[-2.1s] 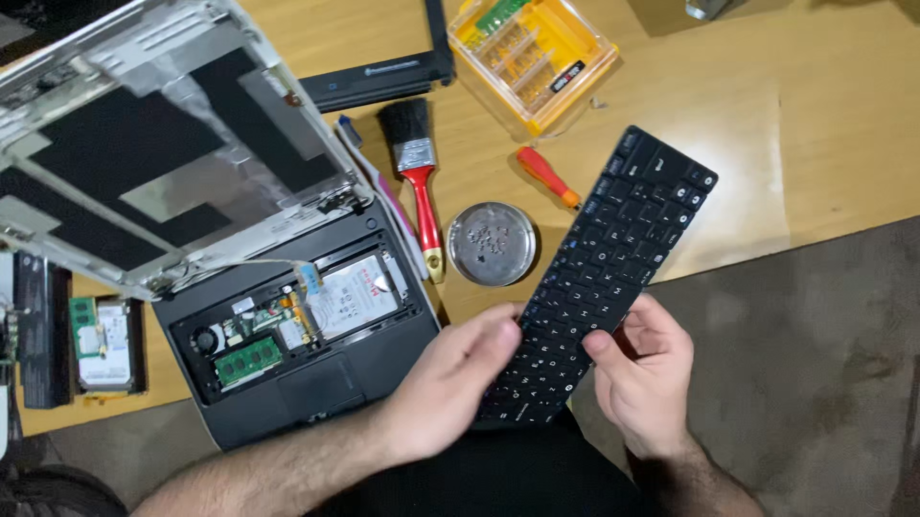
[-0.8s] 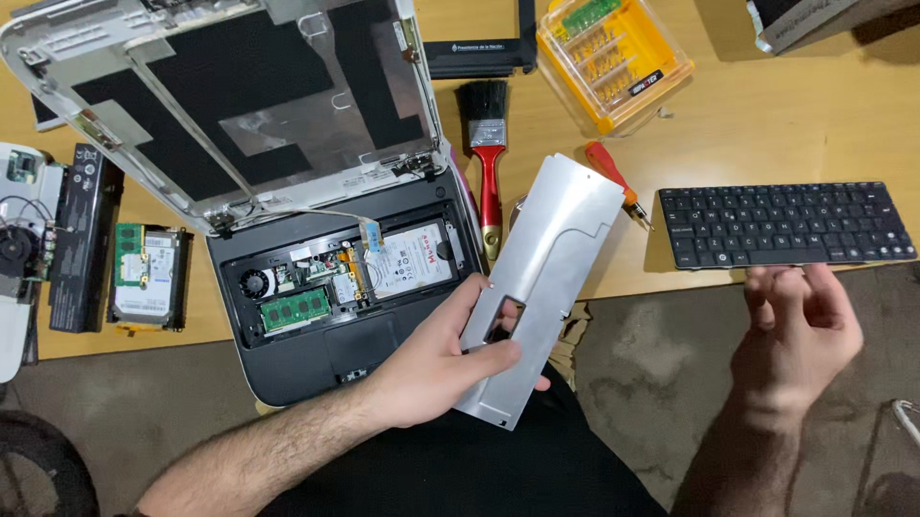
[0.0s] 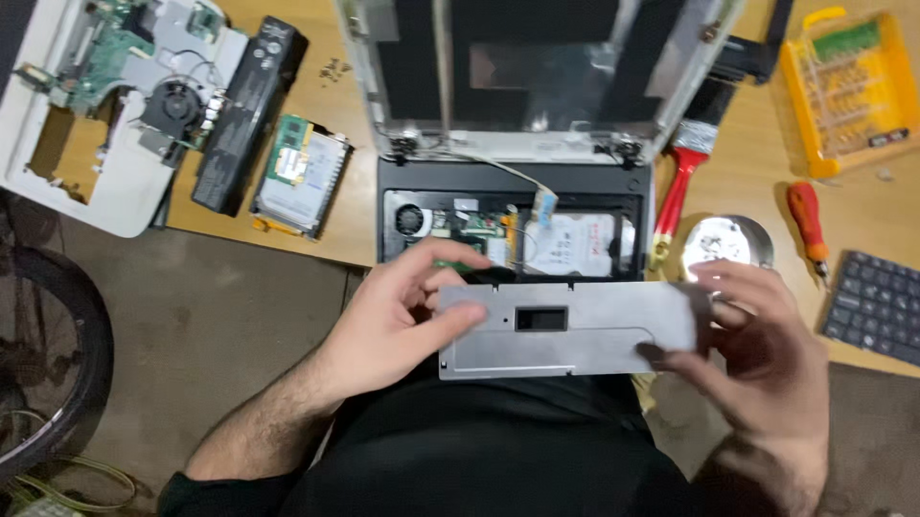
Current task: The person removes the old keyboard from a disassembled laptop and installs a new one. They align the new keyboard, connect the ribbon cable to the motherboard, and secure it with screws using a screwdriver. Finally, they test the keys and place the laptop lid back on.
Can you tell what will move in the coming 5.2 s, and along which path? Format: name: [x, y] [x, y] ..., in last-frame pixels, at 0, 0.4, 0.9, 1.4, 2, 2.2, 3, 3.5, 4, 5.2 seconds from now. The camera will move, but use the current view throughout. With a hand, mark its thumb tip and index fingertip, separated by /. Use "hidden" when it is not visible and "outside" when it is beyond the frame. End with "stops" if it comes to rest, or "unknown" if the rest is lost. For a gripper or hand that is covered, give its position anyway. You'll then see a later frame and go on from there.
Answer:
silver metal cover plate: [572, 330] [500, 292] [486, 317] [505, 282] [503, 236] [508, 237] stops
display cable with blue connector tab: [543, 203] [543, 203] [545, 195] [565, 168] [560, 178] stops
left hand: [483, 313]/[485, 271] [404, 268]/[407, 237] [404, 287]/[407, 261] [413, 258]/[424, 249] [428, 233]/[427, 215] [439, 235]/[408, 193] [403, 273]/[384, 233] [395, 296]/[391, 240] [389, 297]/[385, 239] [370, 280]/[380, 235]
right hand: [670, 360]/[705, 281] [571, 335]/[565, 255] [538, 249]/[521, 206] [590, 183]/[574, 188] [603, 200]/[584, 190] [576, 265]/[585, 228] [571, 276]/[568, 249] [541, 318]/[537, 277] [551, 325]/[575, 261] [591, 324]/[626, 290]

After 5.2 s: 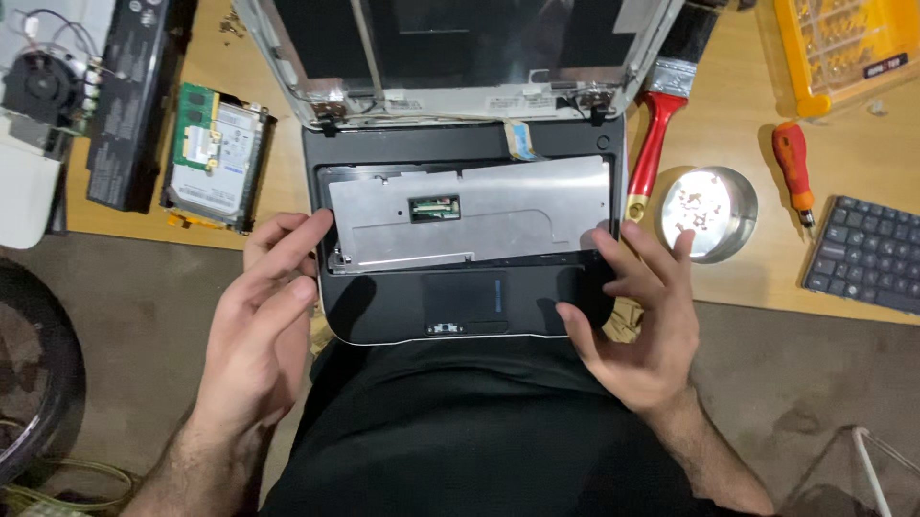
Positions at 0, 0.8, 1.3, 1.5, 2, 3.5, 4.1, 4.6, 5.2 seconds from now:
left hand: [309, 280]/[320, 223] [352, 295]/[346, 229] [327, 240]/[308, 182] [346, 255]/[320, 202] [368, 255]/[347, 205] [318, 230]/[304, 167] [336, 228]/[297, 138] [346, 218]/[244, 83] [347, 217]/[287, 65]
right hand: [565, 301]/[601, 262] [574, 305]/[604, 296] [566, 302]/[584, 291] [570, 290]/[573, 274] [491, 318]/[518, 235] [455, 360]/[390, 246] [439, 359]/[388, 243] [459, 356]/[394, 247] [515, 352]/[449, 247]

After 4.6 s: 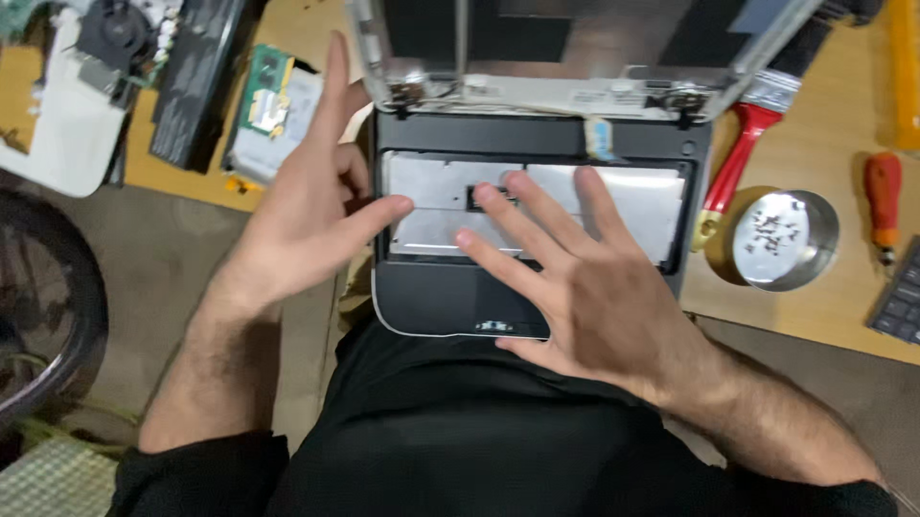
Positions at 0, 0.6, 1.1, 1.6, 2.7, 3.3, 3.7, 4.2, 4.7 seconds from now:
left hand: [410, 196]/[334, 43] [415, 196]/[383, 28] [413, 197]/[376, 26] [428, 198]/[406, 44] [487, 316]/[423, 202] [460, 302]/[400, 240] [460, 340]/[359, 273] [478, 353]/[442, 238] [507, 342]/[456, 201]
right hand: [503, 351]/[459, 231] [559, 354]/[515, 239] [571, 349]/[529, 232] [563, 353]/[533, 231] [561, 352]/[524, 226] [543, 351]/[587, 285] [569, 308]/[592, 286] [527, 349]/[553, 262] [546, 330]/[544, 236]

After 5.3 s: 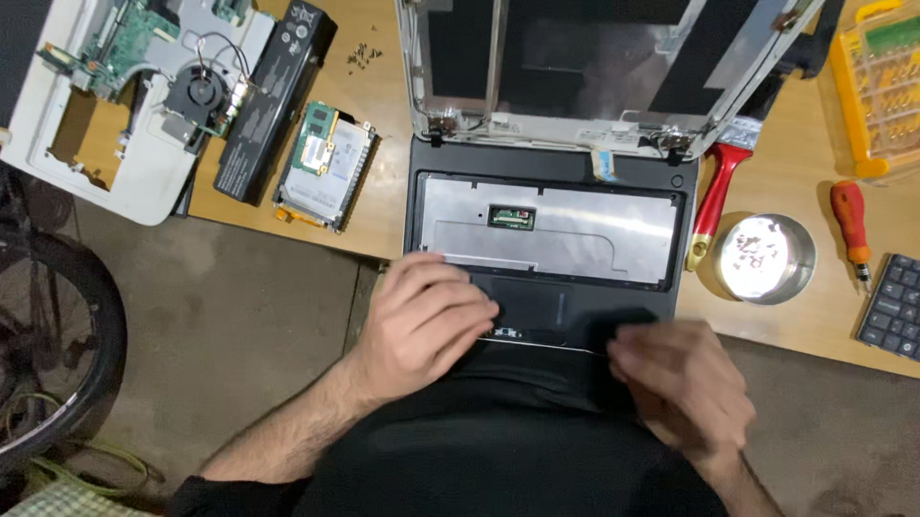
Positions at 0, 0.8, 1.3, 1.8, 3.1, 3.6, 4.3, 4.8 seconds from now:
black laptop keyboard: [891, 309] [891, 309] [893, 336] [827, 369] [521, 294] stops
red and orange screwdriver: [852, 230] [852, 230] [852, 230] [852, 230] [852, 230] [845, 225] [649, 209] [674, 231]
left hand: [495, 322]/[493, 309] [696, 467]/[651, 417] [702, 449]/[683, 418] [704, 422]/[713, 348] [464, 358]/[459, 260] [485, 349]/[477, 250] [464, 326]/[478, 210] [435, 302]/[461, 227]
right hand: [609, 361]/[614, 355] [884, 362]/[795, 385] [860, 388]/[842, 372] [682, 396]/[717, 366] [702, 267]/[712, 255] [836, 241]/[836, 255] [629, 245]/[627, 224] [623, 243]/[626, 254]

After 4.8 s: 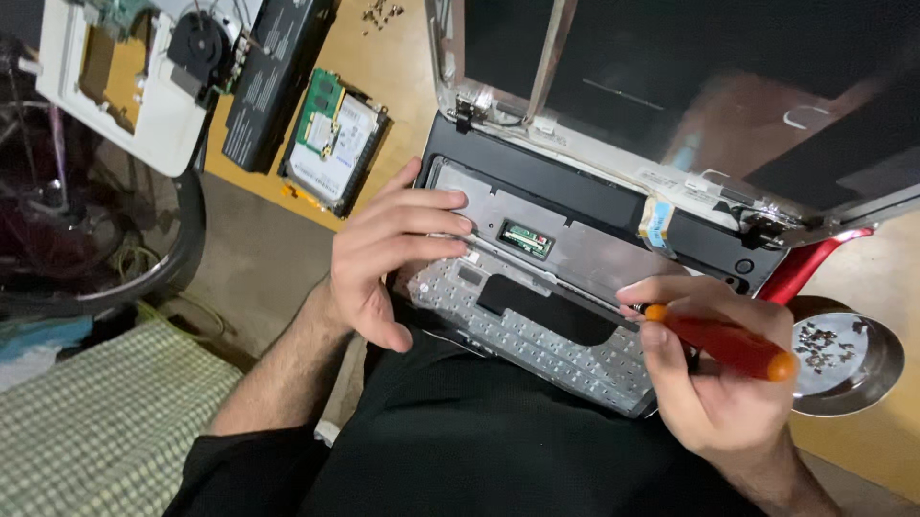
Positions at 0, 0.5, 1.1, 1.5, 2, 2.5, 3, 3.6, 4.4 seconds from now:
black laptop keyboard: [529, 327] [529, 327] [529, 327] [498, 305] [484, 295] [498, 294] [526, 299] stops
red and orange screwdriver: [710, 339] [711, 329] [711, 414] [528, 367] [512, 326] [547, 364] [617, 333] [609, 212] [597, 216]
left hand: [404, 356]/[465, 253] [444, 332]/[478, 239] [428, 372]/[462, 222] [446, 361]/[465, 218] [452, 347]/[460, 216] [457, 348]/[463, 216] [462, 356]/[482, 246] [493, 360]/[506, 225] [475, 352]/[500, 227]
right hand: [647, 321]/[650, 329] [643, 305]/[657, 306] [662, 384]/[659, 377] [491, 331]/[512, 306] [471, 319]/[478, 241] [495, 368]/[507, 266] [576, 320]/[590, 316] [570, 239]/[649, 197] [565, 233]/[636, 204]

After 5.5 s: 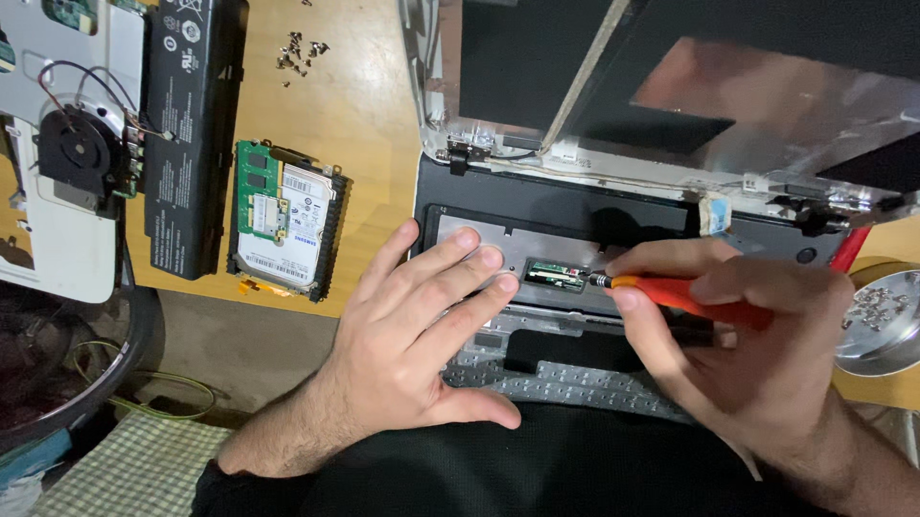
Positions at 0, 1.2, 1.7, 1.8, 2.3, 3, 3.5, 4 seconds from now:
black laptop keyboard: [575, 366] [563, 378] [580, 432] [577, 445] [575, 429] [588, 448] [609, 406] [567, 395]
red and orange screwdriver: [673, 294] [746, 300] [653, 274] [649, 308] [604, 355] [626, 314] [662, 267] [682, 267]
left hand: [523, 434]/[509, 282] [495, 425]/[481, 312] [490, 459]/[479, 372] [492, 472]/[478, 375] [527, 468]/[526, 382] [561, 387]/[564, 382] [566, 374]/[553, 363] [546, 311]/[557, 303]
right hand: [622, 296]/[704, 287] [704, 298]/[755, 226] [632, 364]/[649, 307] [602, 472]/[605, 366] [635, 469]/[601, 404] [620, 440]/[607, 369] [688, 283]/[657, 281] [565, 355]/[570, 333]

